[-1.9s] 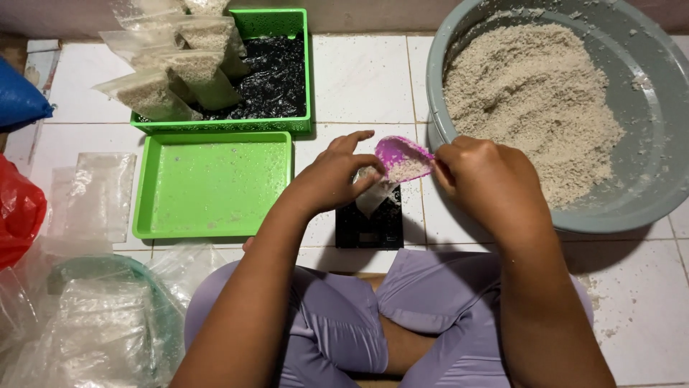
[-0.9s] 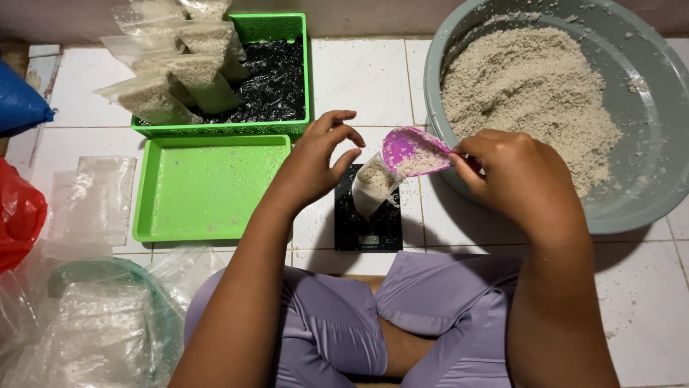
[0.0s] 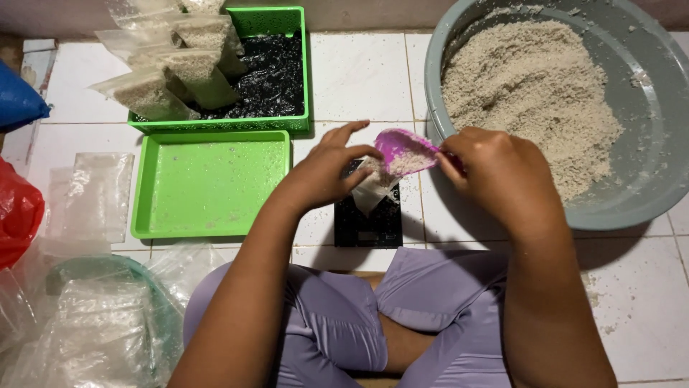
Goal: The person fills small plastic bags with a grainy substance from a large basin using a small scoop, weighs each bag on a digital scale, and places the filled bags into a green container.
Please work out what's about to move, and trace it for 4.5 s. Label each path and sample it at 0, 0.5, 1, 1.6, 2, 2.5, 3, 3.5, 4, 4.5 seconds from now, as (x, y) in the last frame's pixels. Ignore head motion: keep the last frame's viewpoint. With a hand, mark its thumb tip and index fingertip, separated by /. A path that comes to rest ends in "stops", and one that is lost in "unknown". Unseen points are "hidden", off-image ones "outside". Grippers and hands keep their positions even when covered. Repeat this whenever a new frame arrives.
pink plastic scoop: (412, 153) (479, 119) (521, 143) (525, 154) stops
small clear bag of grains: (372, 189) (375, 178) (375, 178) (378, 181) (356, 180) (308, 180) (305, 186) (318, 185) (373, 189) (377, 190)
left hand: (371, 174)/(378, 163) (317, 118)/(315, 105) (334, 150)/(331, 132) (361, 168)/(339, 183) (339, 165)/(331, 176) (283, 181)/(280, 182) (283, 179)/(276, 185) (306, 175)/(293, 187) (356, 173)/(350, 190) (305, 131)/(302, 144)
right hand: (449, 154)/(448, 153) (525, 129)/(520, 129) (527, 164)/(531, 158) (477, 133)/(471, 134) (385, 163)/(394, 169) (334, 170)/(337, 178) (333, 173)/(336, 181) (348, 173)/(351, 181) (407, 171)/(412, 179) (416, 165)/(419, 165)

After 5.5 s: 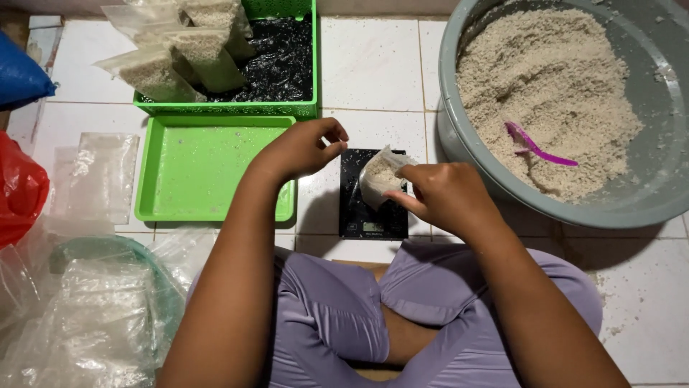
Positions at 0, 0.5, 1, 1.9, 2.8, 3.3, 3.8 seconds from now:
pink plastic scoop: (533, 147) (533, 147) (524, 146) (508, 127) (383, 171) (389, 175) (411, 165)
left hand: (343, 149)/(341, 144) (330, 145)/(329, 141) (317, 175)/(310, 167) (364, 160)/(343, 170) (363, 172)/(353, 178) (362, 173)/(353, 180) (334, 140)/(322, 147)
right hand: (394, 194)/(402, 179) (438, 161)/(444, 147) (529, 159)/(546, 143) (548, 155)/(539, 153) (405, 190)/(401, 199) (427, 188)/(416, 193) (456, 180)/(446, 172)

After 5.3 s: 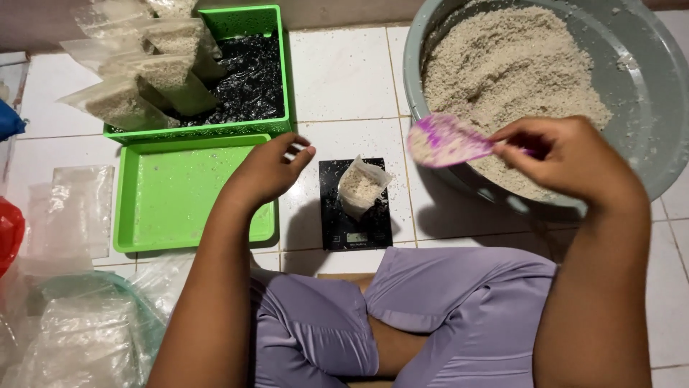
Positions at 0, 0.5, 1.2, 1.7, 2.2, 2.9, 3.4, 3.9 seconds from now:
pink plastic scoop: (456, 142) (404, 171) (410, 170) (389, 171) (398, 167) (419, 152) (418, 153) (411, 151)
left hand: (310, 153)/(306, 151) (330, 182)/(362, 163) (343, 167)/(332, 157) (350, 171)/(351, 169) (349, 159)/(345, 160) (310, 147)/(311, 148) (319, 146)/(318, 140) (322, 171)/(358, 148)
right hand: (503, 155)/(495, 143) (449, 183)/(439, 167) (457, 180)/(446, 164) (423, 181)/(422, 179) (438, 178)/(430, 164) (463, 166)/(455, 151) (462, 167)/(456, 152) (455, 162)/(445, 148)

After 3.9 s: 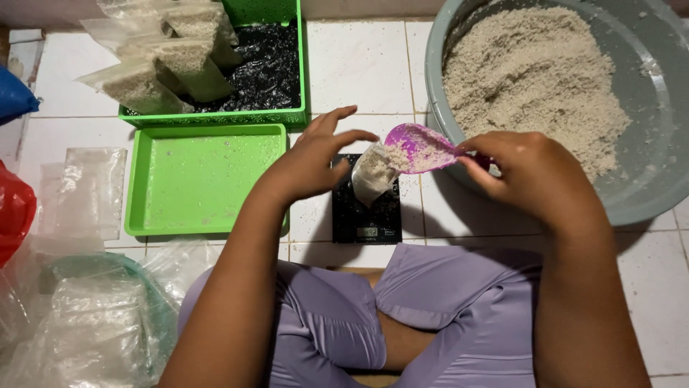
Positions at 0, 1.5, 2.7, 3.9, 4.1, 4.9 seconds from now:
pink plastic scoop: (427, 150) (434, 147) (491, 114) (403, 166) (379, 171) (382, 172)
small clear bag of grains: (375, 175) (375, 175) (375, 175) (365, 188) stops
left hand: (336, 166)/(373, 144) (349, 125)/(328, 142) (339, 135)/(337, 105) (354, 175)/(337, 183) stops
right hand: (472, 162)/(462, 148) (477, 165)/(471, 146) (538, 136)/(532, 128) (439, 184)/(439, 186) (410, 189)/(409, 191) (416, 187)/(415, 188)

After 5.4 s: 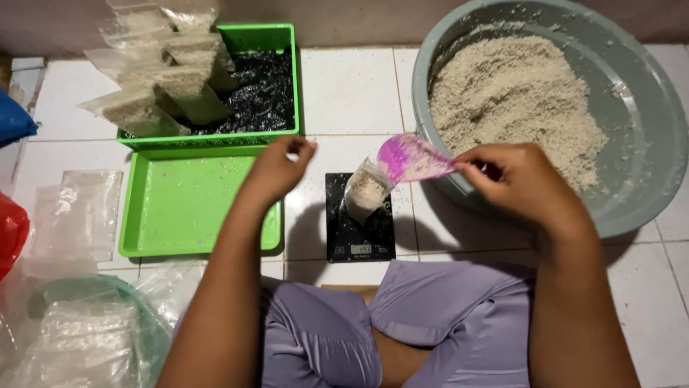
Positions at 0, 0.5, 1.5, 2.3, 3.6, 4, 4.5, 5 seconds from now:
pink plastic scoop: (420, 161) (424, 157) (422, 160) (411, 164) (419, 154) (413, 160) (417, 159) (513, 124)
left hand: (314, 146)/(307, 149) (304, 138)/(303, 142) (337, 164)/(343, 149) (327, 148)/(332, 131) (323, 139)/(312, 141) (316, 138)/(320, 131) (304, 116)/(297, 97) (313, 192)/(297, 179)
right hand: (468, 172)/(458, 163) (471, 170)/(464, 156) (466, 173)/(460, 158) (456, 173)/(448, 165) (465, 164)/(461, 157) (459, 171)/(451, 162) (463, 170)/(457, 159) (549, 145)/(544, 140)

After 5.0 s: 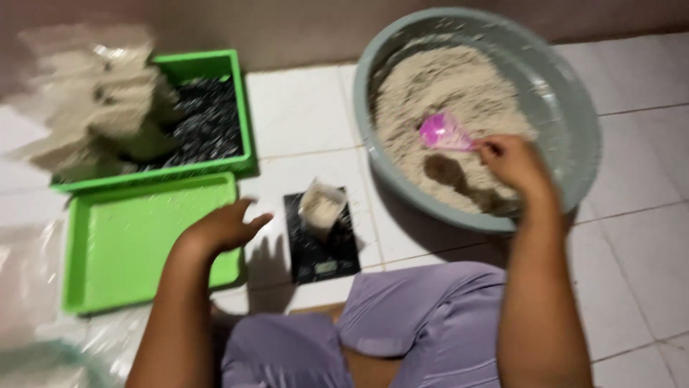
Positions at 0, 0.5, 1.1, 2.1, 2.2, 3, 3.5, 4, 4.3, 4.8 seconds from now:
pink plastic scoop: (450, 135) (443, 163) (423, 147) (356, 183) (360, 180) (358, 183) (369, 173) (365, 177) stops
left hand: (269, 217)/(252, 205) (267, 217)/(251, 210) (278, 192)/(273, 174) (291, 210)/(316, 191) (283, 203)/(308, 182) (294, 202)/(317, 175) (278, 179)/(272, 177) (269, 166)/(263, 170) (267, 165)/(263, 171) (271, 172)/(269, 171)
right hand: (483, 151)/(479, 147) (460, 174)/(463, 175) (460, 158)/(456, 156) (395, 187)/(392, 181) (398, 184)/(398, 176) (395, 185)/(394, 180) (409, 179)/(409, 173) (406, 180)/(403, 173) (404, 181)/(402, 175) (401, 176)/(397, 171)

